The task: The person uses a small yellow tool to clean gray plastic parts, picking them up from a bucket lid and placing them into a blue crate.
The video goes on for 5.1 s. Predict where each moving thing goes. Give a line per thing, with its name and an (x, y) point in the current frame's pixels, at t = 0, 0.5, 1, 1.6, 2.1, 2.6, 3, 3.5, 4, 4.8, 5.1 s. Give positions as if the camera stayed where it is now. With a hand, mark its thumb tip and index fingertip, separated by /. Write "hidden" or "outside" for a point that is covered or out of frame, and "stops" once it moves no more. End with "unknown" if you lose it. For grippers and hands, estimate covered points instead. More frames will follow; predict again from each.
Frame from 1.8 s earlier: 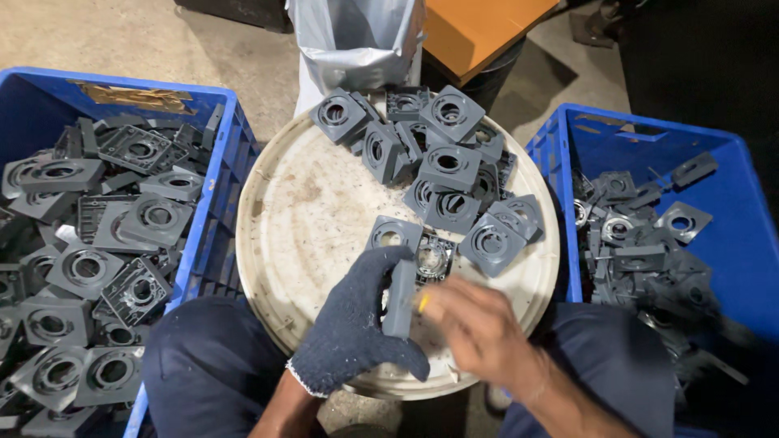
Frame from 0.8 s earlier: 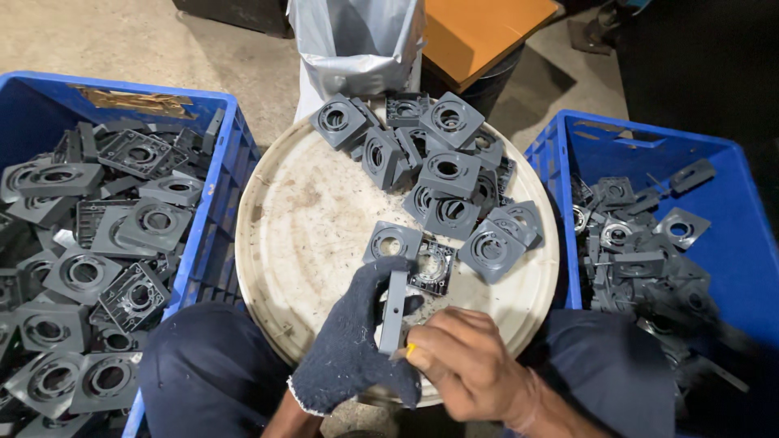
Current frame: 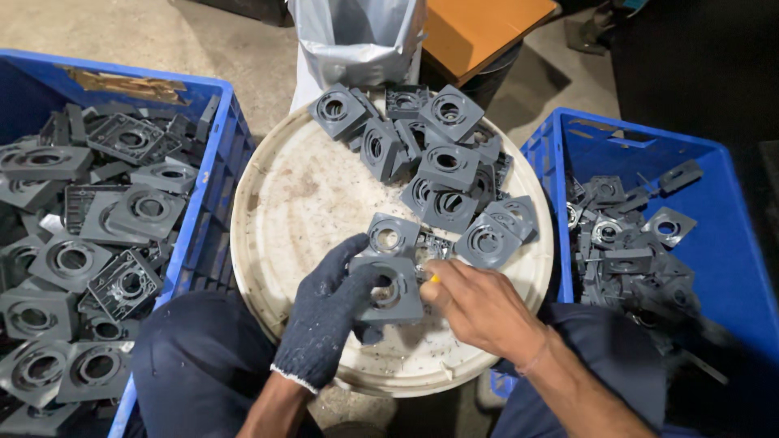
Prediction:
yellow utility knife: (435, 280) (484, 306) (464, 287) (461, 280) (452, 276) (435, 276) (431, 271) (423, 295) (424, 299) (422, 301) (407, 337)
gray square plastic part: (387, 290) (387, 296) (86, 190) (106, 192) stops
gray square plastic part: (432, 251) (432, 251) (435, 246) (408, 286) (419, 299) (401, 299) (407, 304) (402, 301) (404, 304) (403, 308) (387, 288)
left hand: (373, 268)/(370, 243) (372, 279)/(368, 258) (335, 254)/(333, 230) (433, 335)/(399, 241) (423, 321)/(413, 265) (434, 360)/(406, 254) (433, 368)/(411, 255) (427, 367)/(409, 255) (432, 363)/(408, 256) (429, 388)/(417, 259) (413, 344)/(393, 242)
right hand: (427, 288)/(430, 267) (400, 330)/(439, 318) (427, 288)/(431, 275) (438, 285)/(443, 266) (432, 275)/(426, 266) (441, 280)/(434, 274) (436, 272)/(435, 272) (428, 294)/(422, 291) (424, 304)/(422, 299) (429, 304)/(423, 301) (413, 336)/(413, 338)

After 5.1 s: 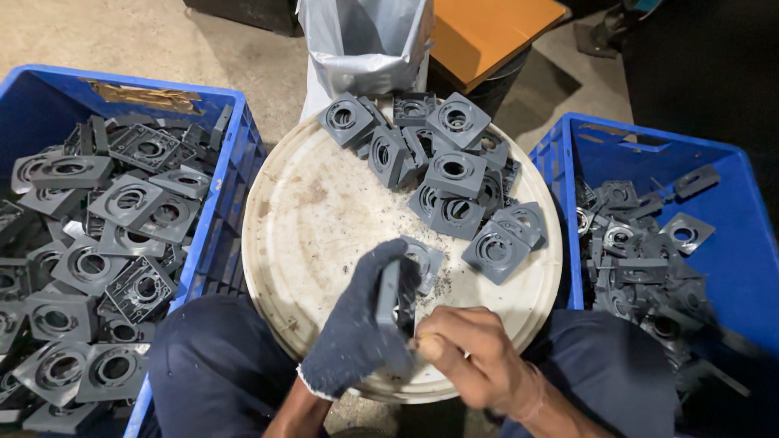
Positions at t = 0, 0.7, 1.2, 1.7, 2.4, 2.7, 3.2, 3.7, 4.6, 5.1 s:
yellow utility knife: (415, 344) (447, 280) (442, 296) (480, 281) (467, 294) (465, 302) (440, 271) (480, 301) (437, 284) (430, 296)
gray square plastic part: (394, 296) (399, 286) (420, 305) (434, 316) (389, 285) (393, 292) (180, 184) (196, 155) stops
gray square plastic part: (419, 264) (419, 264) (419, 264) (419, 264) (419, 264) (419, 264) (411, 264) (414, 302) (395, 287) (412, 306)
left hand: (421, 351)/(402, 249) (431, 334)/(403, 253) (439, 350)/(414, 262) (426, 324)/(422, 277) (369, 276)/(361, 256) (374, 279)/(368, 256) (285, 236)/(300, 214) (409, 293)/(400, 253) (424, 325)/(391, 243) (424, 331)/(407, 259)
right hand: (421, 343)/(421, 345) (440, 290)/(437, 273) (406, 341)/(447, 295) (445, 294)/(461, 309) (398, 327)/(440, 284) (394, 333)/(437, 296) (424, 273)/(427, 253) (461, 285)/(430, 267) (428, 295)/(428, 274) (395, 340)/(433, 293)

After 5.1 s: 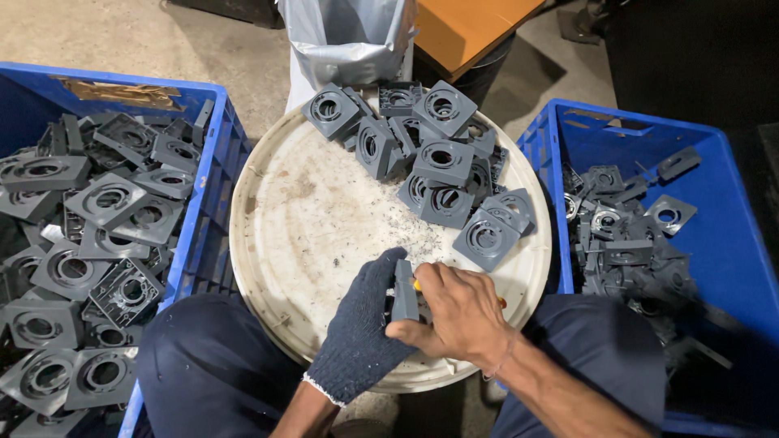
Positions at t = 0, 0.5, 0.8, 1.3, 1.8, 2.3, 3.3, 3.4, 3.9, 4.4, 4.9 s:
yellow utility knife: (422, 286) (422, 302) (425, 285) (416, 305) (429, 320) (431, 273) (424, 285) (429, 270) (419, 303) (443, 294) (463, 287)
gray square plastic part: (403, 296) (399, 289) (405, 289) (393, 289) (389, 295) (405, 301) (390, 290) (401, 298) (392, 291) (390, 276) (387, 290)
left hand: (418, 321)/(397, 251) (413, 334)/(389, 249) (422, 319)/(395, 246) (422, 323)/(386, 246) (356, 267)/(388, 266) (435, 355)/(413, 256) (425, 364)/(400, 241) (434, 377)/(413, 252) (422, 376)/(397, 243) (369, 261)/(363, 230) (371, 268)/(368, 245)
right hand: (389, 332)/(425, 283) (395, 319)/(431, 312) (394, 327)/(428, 286) (391, 315)/(425, 312) (400, 331)/(409, 299) (437, 277)/(428, 273) (434, 291)/(424, 290) (439, 277)/(435, 273) (435, 303)/(422, 310) (420, 280)/(429, 286) (396, 333)/(430, 278)

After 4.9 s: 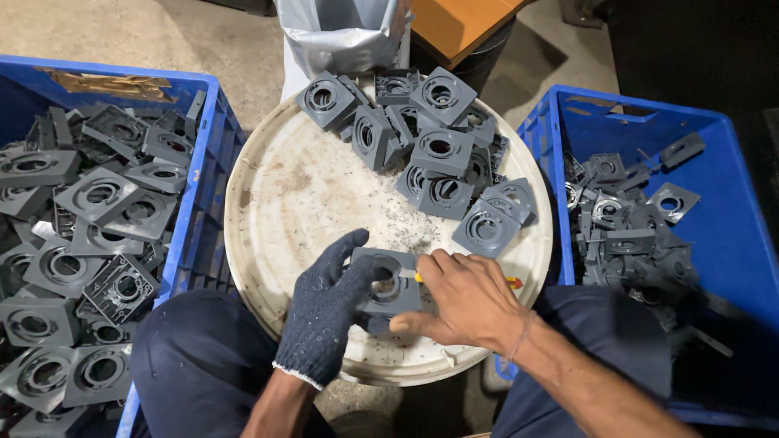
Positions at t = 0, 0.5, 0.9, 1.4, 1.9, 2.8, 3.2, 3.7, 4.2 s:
yellow utility knife: (463, 280) (504, 222) (480, 231) (442, 254) (428, 281) (448, 279) (437, 289) (418, 266) (423, 280)
gray square plastic part: (386, 283) (177, 203) (62, 251) stops
gray square plastic part: (486, 230) (482, 229) (457, 244) (384, 271) (408, 290) (412, 283) (387, 278) (404, 285) (396, 279)
left hand: (368, 261)/(366, 238) (179, 239)/(218, 203) (426, 312)/(383, 231) (425, 310)/(389, 228) (426, 313)/(401, 244) (430, 325)/(392, 226) (398, 287)/(396, 247) (431, 350)/(406, 239) (424, 349)/(403, 237)
right hand: (395, 327)/(430, 271) (478, 225)/(494, 219) (462, 247)/(478, 234) (440, 266)/(439, 245) (397, 326)/(436, 286) (411, 286)/(439, 299) (420, 306)/(407, 285) (427, 269)/(424, 270) (429, 285)/(422, 282)

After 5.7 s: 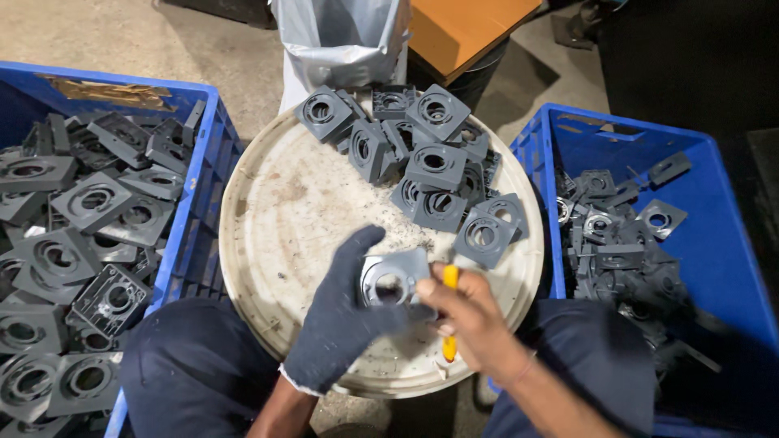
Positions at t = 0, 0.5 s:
yellow utility knife: (450, 310) (426, 282)
gray square plastic part: (396, 283) (380, 290)
left hand: (415, 312)/(384, 225) (362, 264)/(365, 236)
right hand: (419, 291)/(415, 307) (418, 296)/(425, 273)

